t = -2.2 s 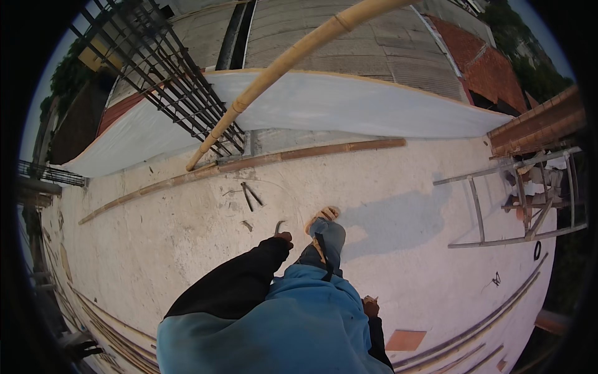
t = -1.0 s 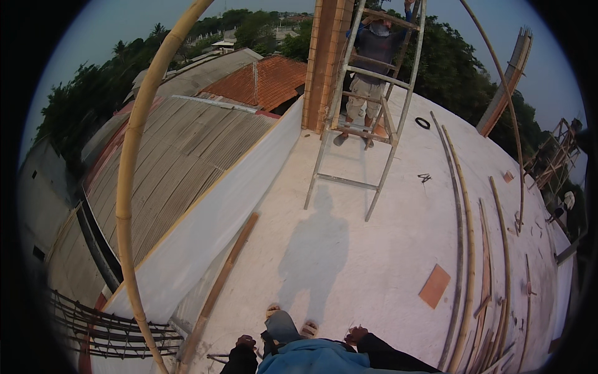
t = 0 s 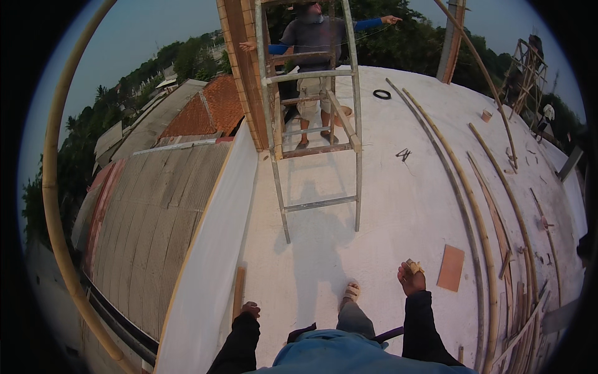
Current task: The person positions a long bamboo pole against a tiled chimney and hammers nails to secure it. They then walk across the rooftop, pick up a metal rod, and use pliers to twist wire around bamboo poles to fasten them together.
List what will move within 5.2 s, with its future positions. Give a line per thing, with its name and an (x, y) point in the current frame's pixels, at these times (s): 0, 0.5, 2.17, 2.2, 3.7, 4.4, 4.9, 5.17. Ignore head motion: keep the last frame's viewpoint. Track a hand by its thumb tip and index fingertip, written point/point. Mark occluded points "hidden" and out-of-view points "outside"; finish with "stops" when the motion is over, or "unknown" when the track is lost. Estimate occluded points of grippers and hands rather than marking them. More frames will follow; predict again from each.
metal and wood stepladder: (313, 108) (313, 108) (303, 93) (304, 92) (320, 82) (367, 76) (380, 83) (379, 80)
left hand: (259, 310)/(258, 306) (275, 212)/(268, 209) (272, 139)/(272, 144) (274, 140)/(274, 144) (305, 138)/(304, 144) (324, 121)/(319, 125) (331, 121)/(326, 123) (335, 122)/(326, 121)
right hand: (413, 262)/(408, 260) (404, 155)/(399, 156) (372, 108)/(365, 111) (374, 107)/(367, 110) (393, 97)/(388, 99) (428, 113)/(424, 115) (432, 127)/(429, 131) (423, 122)/(425, 128)

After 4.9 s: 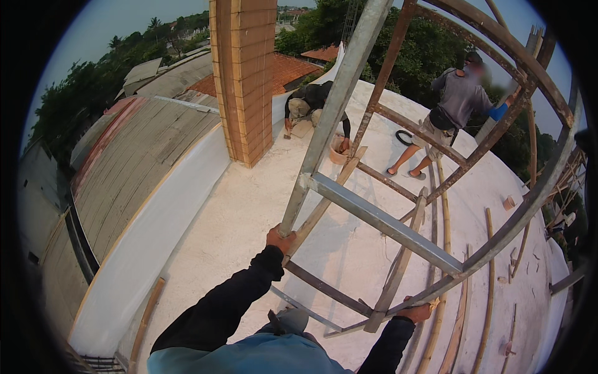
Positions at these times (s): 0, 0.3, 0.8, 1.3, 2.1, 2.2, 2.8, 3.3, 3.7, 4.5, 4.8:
metal and wood stepladder: (397, 206) (393, 211) (259, 272) stops
long brown bamboo pole: (146, 323) (146, 323) (146, 323) (146, 323) (146, 323) (146, 323) (151, 326) (160, 336) (155, 351) (134, 339) (139, 363)
left hand: (296, 233)/(291, 229) (301, 237)/(292, 227) (211, 360)/(208, 361) outside (149, 364)/(146, 361) (147, 358)/(143, 354) (149, 337)/(145, 329) (153, 349)/(153, 343) (142, 368)/(143, 362) (140, 314)/(148, 314) (146, 312)/(158, 311)
right hand: (427, 295)/(420, 296) (420, 288)/(418, 291) (302, 329)/(305, 333) (220, 310)/(223, 315) (181, 341)/(184, 333) (183, 343)/(187, 336) (173, 347)/(177, 337) (174, 349)/(179, 341) (183, 344)/(189, 337) (142, 328)/(127, 332) (161, 324)/(148, 331)

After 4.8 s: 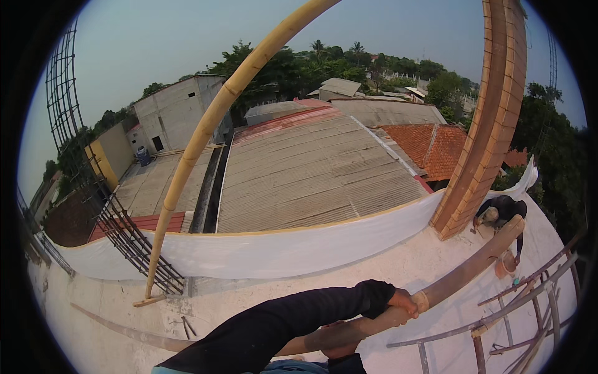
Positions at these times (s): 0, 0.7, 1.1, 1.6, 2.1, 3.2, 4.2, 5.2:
long brown bamboo pole: (299, 344) (237, 345) (277, 345) (380, 287) (361, 307) (442, 243) (466, 204) (412, 222)
left hand: (418, 316)/(411, 319) (216, 361)/(218, 336) (253, 353)/(254, 341) (428, 283)/(412, 265) (421, 261)/(417, 230) (399, 285)/(390, 272) (482, 189)/(476, 196) (443, 189)/(419, 174)
right hand: (360, 326)/(344, 325) (409, 288)/(398, 287) (424, 285)/(414, 284) (354, 303)/(341, 295) (372, 294)/(357, 291) (438, 267)/(423, 260) (461, 204)/(456, 198) (476, 158)/(474, 159)

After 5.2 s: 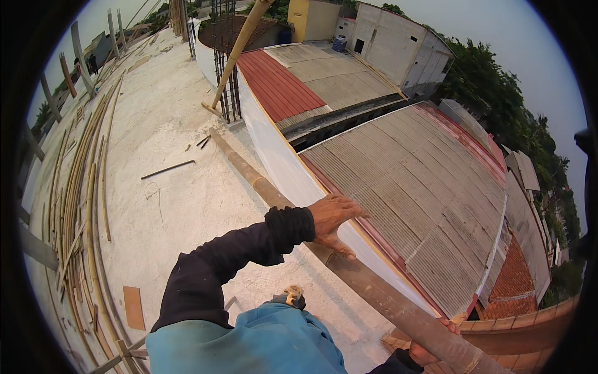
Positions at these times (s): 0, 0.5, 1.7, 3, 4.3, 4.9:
long brown bamboo pole: (346, 266) (353, 243) (342, 213) (358, 224) (346, 211) (347, 197)
left hand: (347, 263)/(367, 215) (333, 234)/(343, 217) (314, 205)/(331, 187) (326, 214)/(345, 204) (290, 183)/(309, 169) (281, 164)/(301, 153)
right hand: (460, 337)/(456, 332) (483, 326)/(480, 311) (486, 330)/(490, 313) (523, 353)/(531, 330) (501, 349)/(517, 314) (492, 355)/(516, 311)

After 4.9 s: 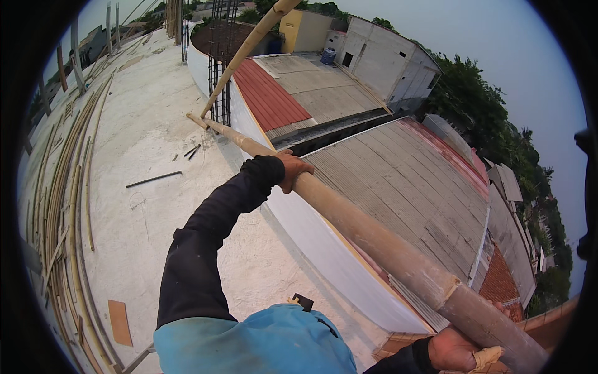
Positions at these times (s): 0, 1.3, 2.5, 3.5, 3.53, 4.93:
long brown bamboo pole: (364, 234) (474, 299) (494, 310) hidden hidden hidden
left hand: (285, 190)/(307, 180) (391, 251)/(415, 239) (390, 247)/(414, 236) unknown
right hand: (495, 362)/(512, 325) (468, 297)/(462, 296) (524, 363)/(528, 348) (547, 329)/(543, 321) (547, 328)/(544, 320) outside

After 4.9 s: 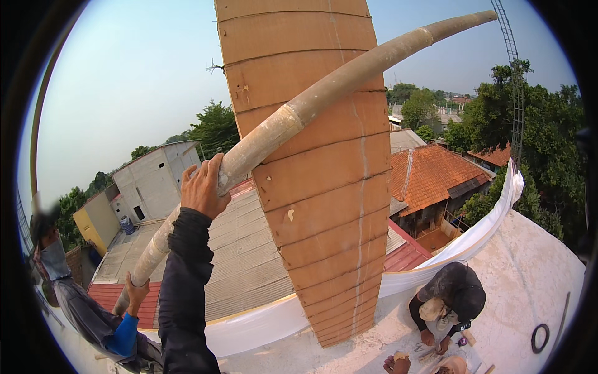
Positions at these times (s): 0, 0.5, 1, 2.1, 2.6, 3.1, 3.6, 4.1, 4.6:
long brown bamboo pole: (243, 157) (249, 157) hidden hidden hidden hidden hidden hidden (357, 161)
wooden-handled hatchet hammer: (490, 369) (490, 369) (490, 369) (490, 369) outside outside outside outside outside
long steel nail: hidden hidden hidden hidden hidden (447, 364) outside outside outside
right hand: (394, 357)/(392, 357) (406, 372)/(407, 371) outside outside outside outside outside outside outside

